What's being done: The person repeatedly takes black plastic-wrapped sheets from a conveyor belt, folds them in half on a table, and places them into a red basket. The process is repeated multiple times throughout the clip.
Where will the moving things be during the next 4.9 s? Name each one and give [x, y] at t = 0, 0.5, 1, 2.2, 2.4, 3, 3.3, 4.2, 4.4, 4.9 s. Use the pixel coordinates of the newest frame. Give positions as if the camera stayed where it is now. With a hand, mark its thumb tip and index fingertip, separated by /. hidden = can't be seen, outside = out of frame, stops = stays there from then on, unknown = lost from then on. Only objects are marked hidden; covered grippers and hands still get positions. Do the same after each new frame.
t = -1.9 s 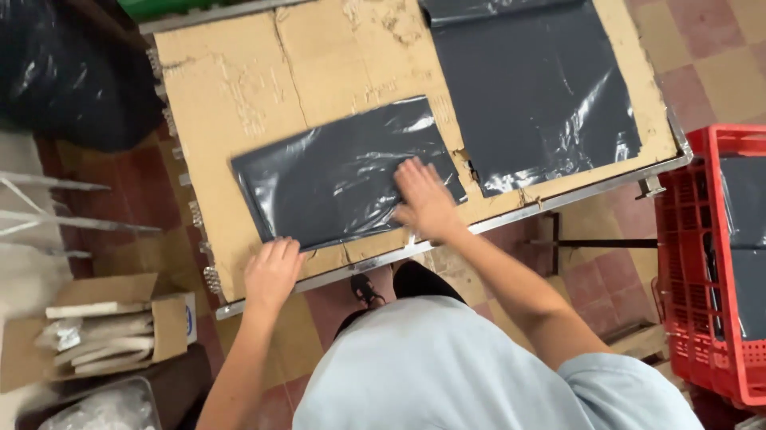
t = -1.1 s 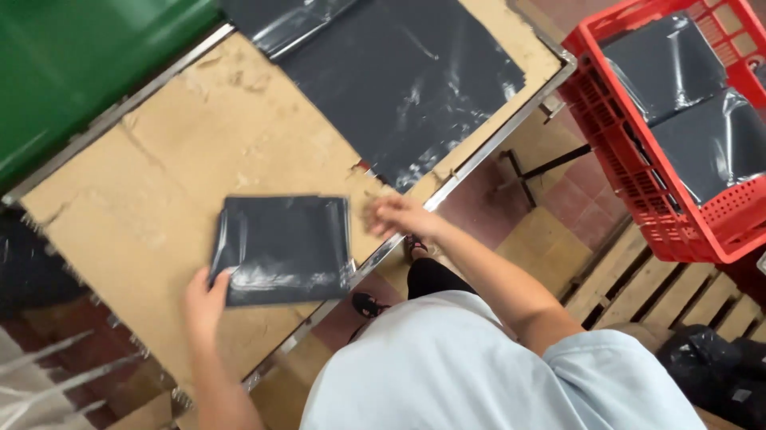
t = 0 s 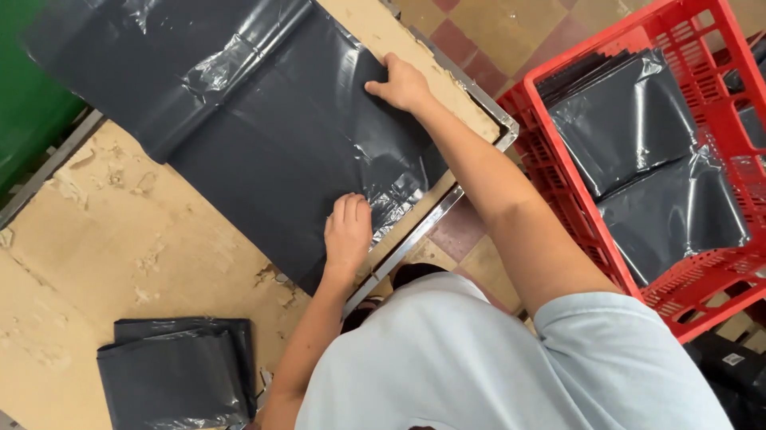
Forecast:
black plastic sheet bundle: [269, 113] [262, 127] [253, 149] [315, 363] [281, 212] [270, 155] [259, 147] [294, 204] [308, 200] [312, 194]
left hand: [359, 203]/[363, 211] [373, 253]/[351, 228] [360, 272]/[324, 237] outside/[252, 400] [9, 322]/[88, 259] [256, 280]/[261, 291] [255, 242]/[224, 241] [180, 214]/[221, 211] [228, 214]/[214, 211] [328, 284]/[317, 280]
right hand: [367, 85]/[382, 73] [346, 91]/[362, 84] [327, 128]/[328, 95] [474, 241]/[494, 242] [371, 95]/[371, 94] [318, 49]/[320, 47] [265, 24]/outside [396, 177]/[387, 186] [403, 178]/[394, 186] [342, 258]/[320, 243]

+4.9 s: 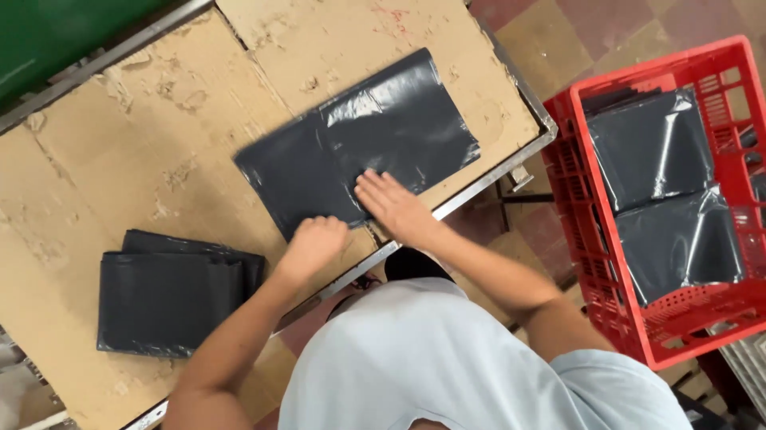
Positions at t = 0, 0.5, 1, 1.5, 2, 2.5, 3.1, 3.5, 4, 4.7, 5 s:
black plastic sheet bundle: [174, 295] [174, 295] [174, 295] [174, 295] [202, 284] hidden hidden hidden [363, 256] hidden hidden
black plastic sheet bundle: [359, 143] [407, 144] [413, 142] [387, 143] [349, 184] [204, 273] [206, 270] [212, 283] [361, 197] [596, 146] [609, 153]
left hand: [345, 242]/[334, 236] [348, 101]/[366, 148] [359, 118]/[333, 115] [305, 171]/[285, 159] [119, 297]/[121, 288] [104, 320]/[98, 312] [160, 302]/[100, 292] [158, 262]/[141, 251] [368, 220]/[318, 172] [597, 123]/[595, 114] [598, 145]/[609, 116]
right hand: [372, 211]/[356, 191] [427, 185]/[424, 196] [445, 162]/[429, 175] [406, 120]/[405, 115] [338, 189]/[353, 189] [179, 272]/[189, 271] [223, 379]/[193, 372] [187, 378]/[165, 361] [402, 241]/[406, 239] [673, 167]/[658, 167] [680, 183]/[733, 173]

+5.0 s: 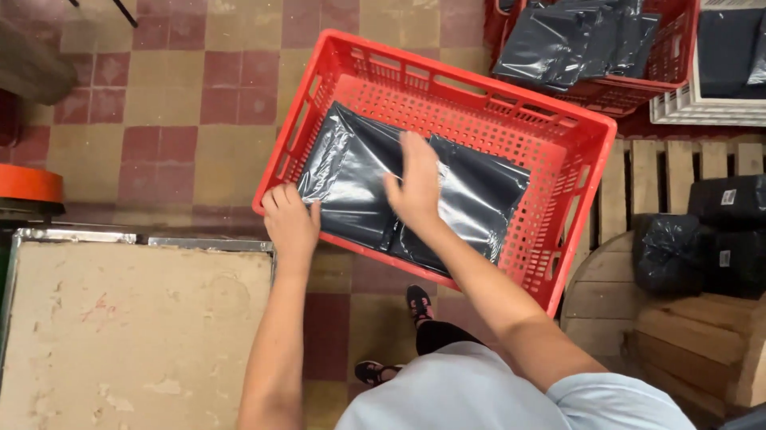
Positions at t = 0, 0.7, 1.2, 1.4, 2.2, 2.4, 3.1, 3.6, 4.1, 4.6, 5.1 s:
black plastic sheet bundle: [353, 177] [354, 184] [362, 135] stops
black plastic sheet bundle: hidden hidden outside outside outside [173, 425] stops
left hand: [317, 207]/[293, 189] [359, 235]/[343, 226] outside outside outside outside outside outside outside outside outside
right hand: [388, 173]/[402, 136] [335, 157]/[333, 119] [125, 347]/[121, 341] [33, 386]/[37, 404] [172, 390]/[175, 383] outside outside outside outside outside outside

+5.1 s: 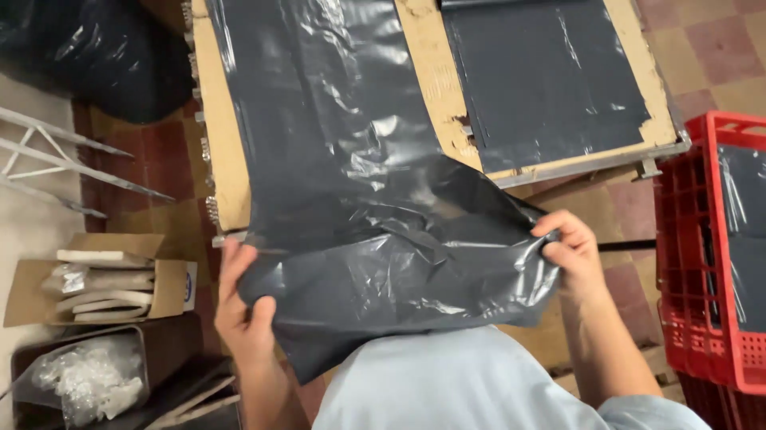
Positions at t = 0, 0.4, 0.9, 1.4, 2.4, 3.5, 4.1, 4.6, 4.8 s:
black plastic sheet bundle: [353, 191] [342, 50] [322, 60] [320, 57] [330, 106] [330, 106] [362, 128] [344, 126] [335, 127]
black plastic sheet bundle: [542, 78] [542, 78] [542, 78] [542, 78] [542, 78] [542, 78] [542, 78] [542, 78] [542, 31]
left hand: [270, 295]/[274, 296] [208, 50]/[207, 32] [254, 73]/[235, 92] [341, 56]/[331, 45] [245, 101]/[222, 92] [311, 176]/[282, 139] [299, 98]/[317, 132] [333, 107]/[313, 83] [491, 122]/[491, 99]
right hand: [546, 247]/[540, 233] outside outside [361, 2]/outside [429, 110]/[415, 103] [367, 133]/[372, 92] [383, 172]/[376, 171] [511, 117]/[508, 115] [619, 94]/[625, 89]

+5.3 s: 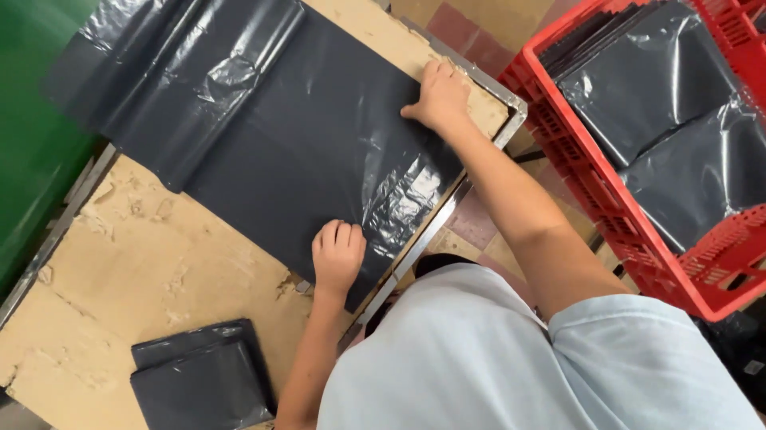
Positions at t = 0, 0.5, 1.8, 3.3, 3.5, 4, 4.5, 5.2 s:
black plastic sheet bundle: [281, 125] [279, 133] [310, 224] [309, 193] [316, 194] [314, 190] [330, 188] [372, 193]
left hand: [352, 226]/[356, 235] [394, 267]/[366, 241] [92, 353]/[112, 359] [178, 251]/[223, 210] [183, 291]/[216, 244] [271, 294]/[256, 274] [313, 311]/[300, 309] [332, 195]/[344, 207]
right hand: [401, 112]/[431, 73] [396, 114]/[401, 94] [401, 117]/[407, 101] [351, 137]/[342, 128] [383, 135]/[359, 118] [395, 162]/[379, 163] [433, 166]/[426, 171] [404, 268]/[380, 252]

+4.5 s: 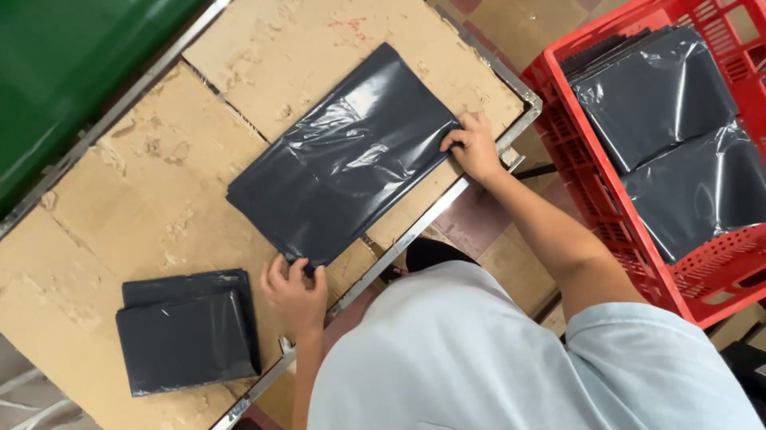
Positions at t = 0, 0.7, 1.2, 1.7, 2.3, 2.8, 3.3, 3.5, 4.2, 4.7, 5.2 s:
black plastic sheet bundle: [188, 332] [188, 332] [188, 332] [188, 332] [191, 331] [190, 366] hidden hidden hidden hidden hidden
black plastic sheet bundle: [345, 158] [383, 164] [403, 127] [440, 126] [322, 233] [172, 314] [190, 318] [189, 320] [559, 127] [646, 96] [592, 107]
left hand: [316, 265]/[304, 262] [353, 151]/[361, 168] [343, 120]/[328, 134] [367, 168]/[347, 170] [136, 354]/[129, 356] [87, 369]/[111, 347] [148, 318]/[125, 318] [152, 303]/[128, 298] [502, 144]/[479, 108] [584, 101]/[590, 74] [568, 159]/[554, 133]
right hand: [450, 144]/[443, 147] [415, 226]/[392, 212] [441, 156]/[432, 162] [473, 148]/[468, 134] [328, 215]/[327, 199] [181, 314]/[230, 281] [211, 313]/[222, 292] [216, 315]/[224, 272] [597, 152]/[601, 148] [680, 117]/[736, 105] [613, 75]/[638, 42]

